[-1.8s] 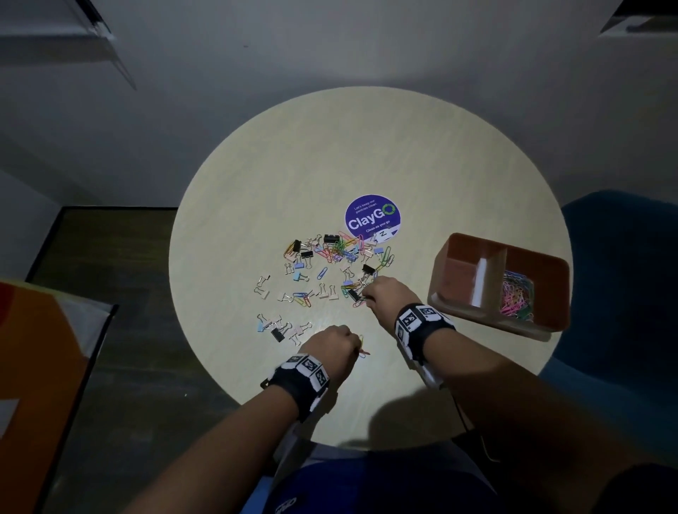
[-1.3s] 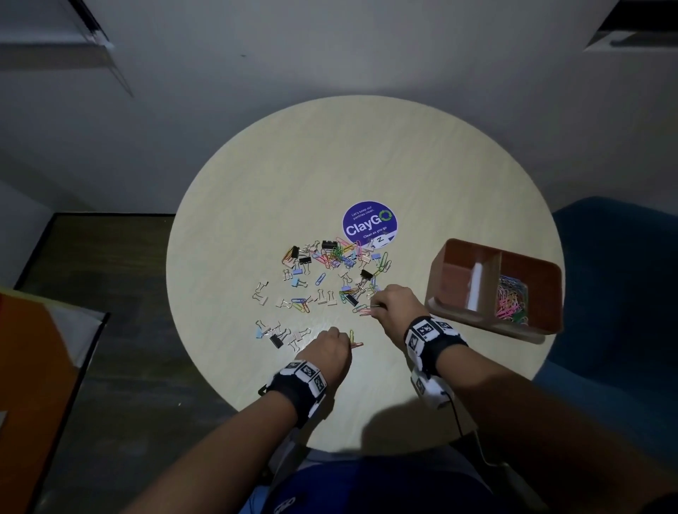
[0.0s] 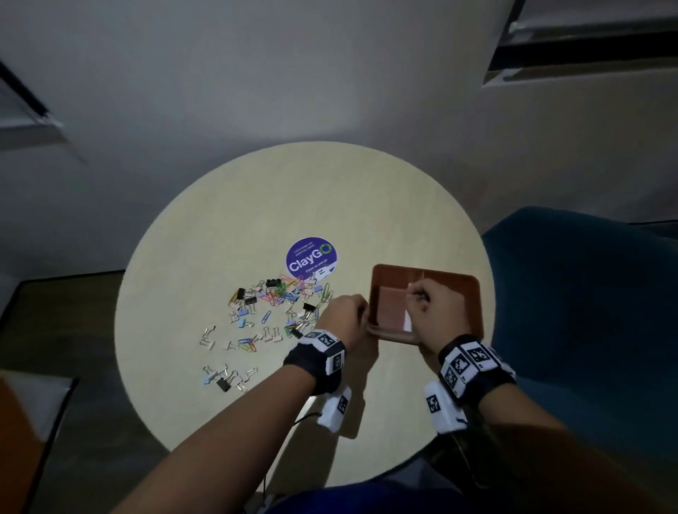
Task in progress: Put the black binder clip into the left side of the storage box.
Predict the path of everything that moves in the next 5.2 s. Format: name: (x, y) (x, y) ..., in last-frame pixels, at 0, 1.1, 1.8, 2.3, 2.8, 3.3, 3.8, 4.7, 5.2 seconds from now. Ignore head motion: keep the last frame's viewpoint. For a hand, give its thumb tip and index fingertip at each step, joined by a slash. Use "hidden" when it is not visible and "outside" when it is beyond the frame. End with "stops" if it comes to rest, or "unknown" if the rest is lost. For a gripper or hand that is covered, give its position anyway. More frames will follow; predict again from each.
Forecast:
bunch of blue and green paper clips: (291, 327) (291, 327) (291, 327) (291, 327) (291, 327) (289, 326) (292, 330) (274, 326) (278, 329)
left hand: (366, 308)/(365, 309) (242, 337)/(250, 324) (238, 331)/(241, 336) (245, 342)/(253, 339) (246, 346)/(250, 341) (249, 322)/(253, 323) (260, 315)/(266, 316) (256, 316)/(261, 312) (258, 325)/(262, 315)
right hand: (412, 296)/(408, 296) (301, 340)/(300, 335) (306, 343)/(305, 345) (298, 318)/(296, 319) (301, 324)/(301, 327) (297, 322)/(292, 327) (299, 327)/(299, 327) (282, 318)/(279, 318) (279, 325)/(286, 321)

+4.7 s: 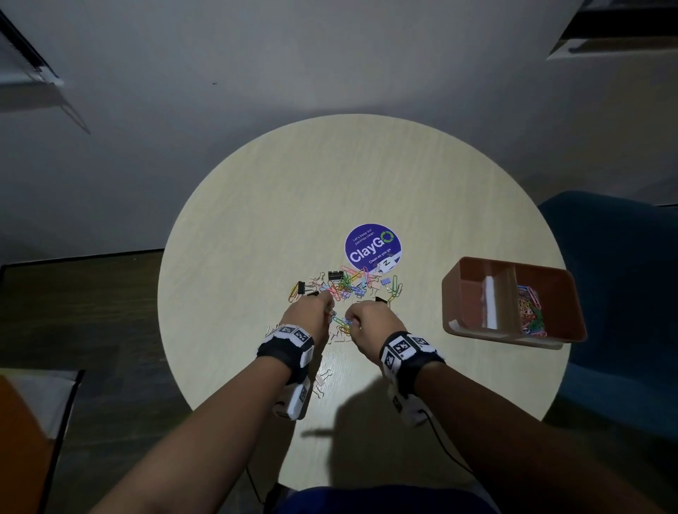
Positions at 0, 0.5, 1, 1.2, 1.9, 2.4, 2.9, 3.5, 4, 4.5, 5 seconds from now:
bunch of blue and green paper clips: (343, 323) (344, 327) (360, 318) (360, 321) (360, 332) (360, 336) (364, 337) (374, 329) (392, 317) (411, 304) (572, 282)
left hand: (323, 314)/(327, 308) (323, 322)/(324, 311) (319, 318)/(317, 306) (319, 318)/(319, 311) (317, 332)/(314, 318) (316, 343)/(316, 323) (323, 337)/(319, 326) (326, 329)/(320, 329) (323, 338)/(316, 337) (363, 314)/(354, 313) (536, 280)/(530, 277)
right hand: (357, 316)/(350, 316) (350, 323)/(354, 317) (369, 313)/(370, 320) (376, 317)/(374, 322) (368, 324)/(362, 325) (371, 328)/(366, 325) (373, 332)/(371, 333) (386, 325)/(382, 333) (374, 334)/(372, 328) (409, 311)/(409, 317) (565, 282)/(565, 281)

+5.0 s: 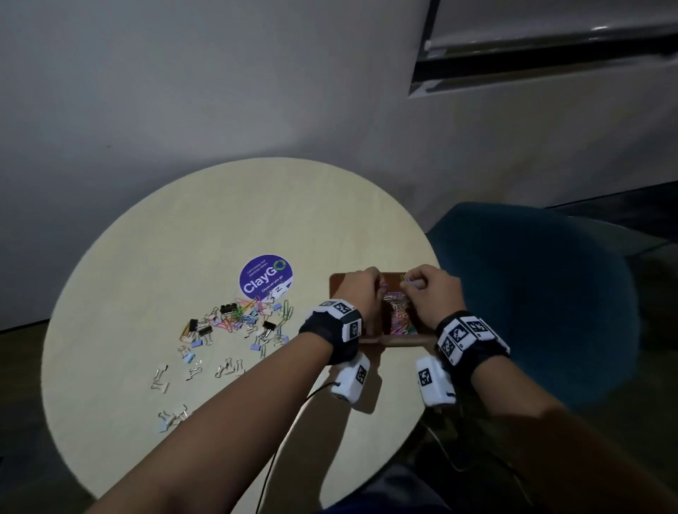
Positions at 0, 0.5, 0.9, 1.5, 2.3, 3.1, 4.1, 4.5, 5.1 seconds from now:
bunch of green, yellow and red paper clips: (237, 313) (237, 313) (237, 313) (241, 306) (244, 305) (221, 293) hidden hidden (237, 300)
bunch of green and pink paper clips: (286, 311) (286, 311) (286, 311) (285, 305) (282, 297) (275, 309) (269, 300) (277, 310) (273, 308)
left hand: (379, 285)/(378, 283) (372, 294)/(375, 296) (276, 327)/(277, 332) (230, 298)/(237, 298) (240, 308)/(240, 307) (217, 289)/(223, 293) (240, 299)/(236, 300) (240, 311)/(239, 311) (235, 301)/(233, 298)
right hand: (403, 283)/(405, 283) (409, 283)/(401, 287) (314, 301)/(309, 306) (282, 304)/(292, 303) (285, 298)/(279, 299) (280, 316)/(274, 308) (271, 306)/(272, 303) (273, 307)/(282, 305) (273, 311)/(276, 314)

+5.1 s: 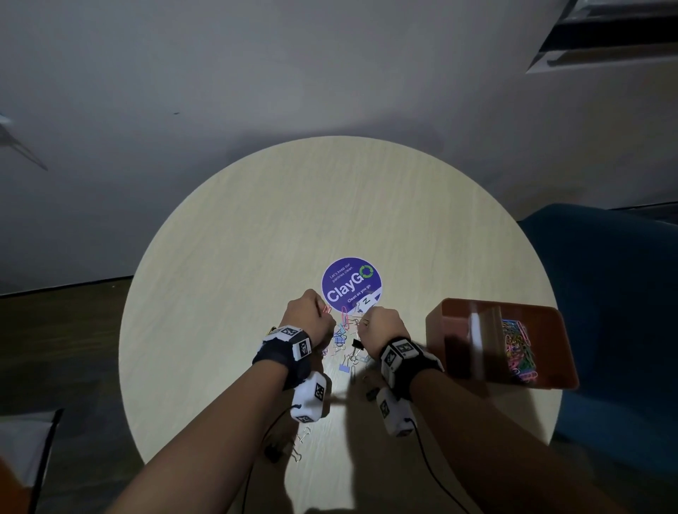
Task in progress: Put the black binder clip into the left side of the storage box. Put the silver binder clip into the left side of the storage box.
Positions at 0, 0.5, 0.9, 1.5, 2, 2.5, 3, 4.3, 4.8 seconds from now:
bunch of green and pink paper clips: (362, 324) (359, 323) hidden hidden hidden (341, 313) (345, 309) hidden hidden
left hand: (324, 313)/(322, 309) (302, 312)/(305, 318) (291, 317)/(299, 320) (294, 319)/(298, 324) (291, 321)/(296, 327) (251, 332)/(256, 338) (247, 337)/(253, 342) (499, 339)/(502, 338) (303, 359)/(304, 365)
right hand: (364, 328)/(369, 334) (358, 320)/(368, 326) (361, 322)/(368, 327) (358, 320)/(365, 321) (362, 307)/(362, 318) (338, 318)/(352, 313) (351, 308)/(359, 320) (549, 329)/(530, 329) (383, 366)/(376, 369)

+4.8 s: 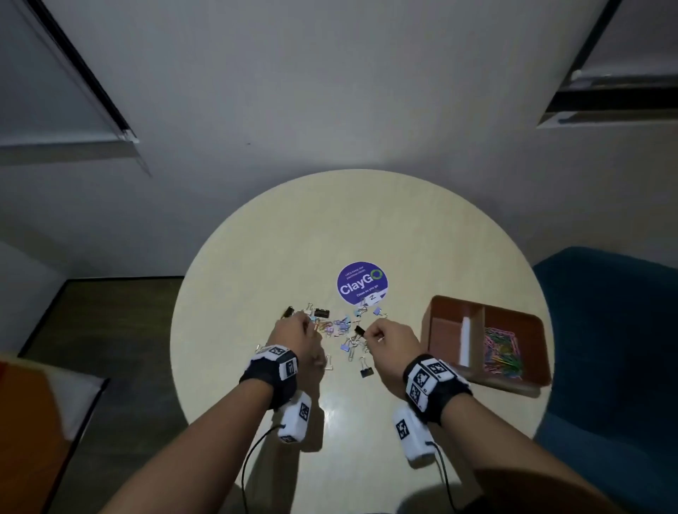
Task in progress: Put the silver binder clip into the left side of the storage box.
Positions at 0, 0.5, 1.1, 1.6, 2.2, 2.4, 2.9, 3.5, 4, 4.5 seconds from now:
bunch of green and yellow paper clips: hidden (369, 342) (371, 340) (371, 345) (367, 338) (367, 337) (369, 335) (363, 350) (354, 349) hidden
left hand: (311, 324)/(312, 330) (281, 313)/(283, 305) (270, 323)/(270, 321) (261, 329)/(268, 325) (258, 330)/(264, 330) (263, 335)/(267, 339) (270, 328)/(270, 327) (311, 321)/(300, 331) (299, 324)/(296, 333) (306, 332)/(304, 338)
right hand: (373, 334)/(367, 337) (376, 363)/(380, 331) (376, 341)/(378, 331) (372, 346)/(374, 343) (371, 339)/(366, 338) (371, 336)/(367, 336) (379, 337)/(366, 331) (373, 352)/(359, 348) (352, 348)/(360, 349) (359, 356)/(361, 357)

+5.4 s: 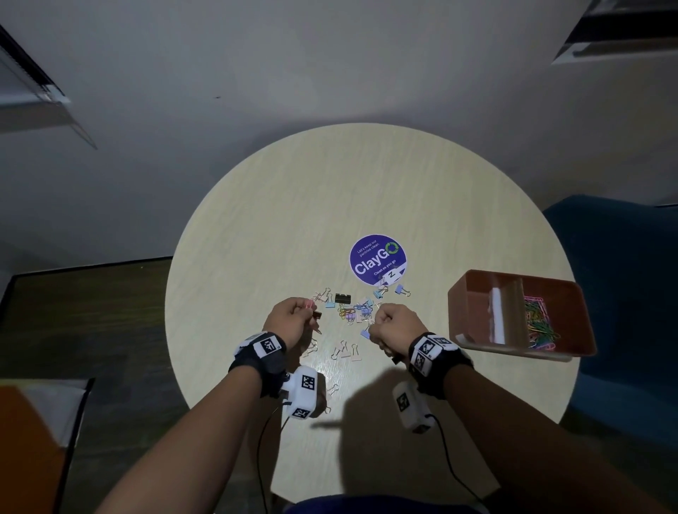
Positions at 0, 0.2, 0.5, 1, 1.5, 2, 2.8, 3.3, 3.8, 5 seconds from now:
bunch of red and orange paper clips: (309, 307) (310, 311) (306, 304) (291, 305) (275, 307) (270, 308) (313, 336) (338, 345) hidden hidden
bunch of green and yellow paper clips: hidden hidden (353, 309) (350, 308) (342, 317) (337, 319) (343, 333) hidden hidden hidden
left hand: (307, 311)/(315, 310) (304, 305)/(315, 313) (305, 299)/(299, 315) (294, 318)/(299, 316) (280, 317)/(285, 318) (269, 306)/(267, 325) (336, 338)/(330, 346) (341, 335)/(343, 349) (305, 355)/(303, 375) (277, 350)/(275, 361)
right hand: (376, 334)/(380, 331) (369, 329)/(364, 323) (348, 312)/(361, 316) (347, 307)/(348, 309) (349, 318)/(352, 314) (349, 319)/(345, 326) (347, 330)/(351, 339) (421, 329)/(418, 341) (429, 377)/(431, 389) (359, 314)/(363, 311)

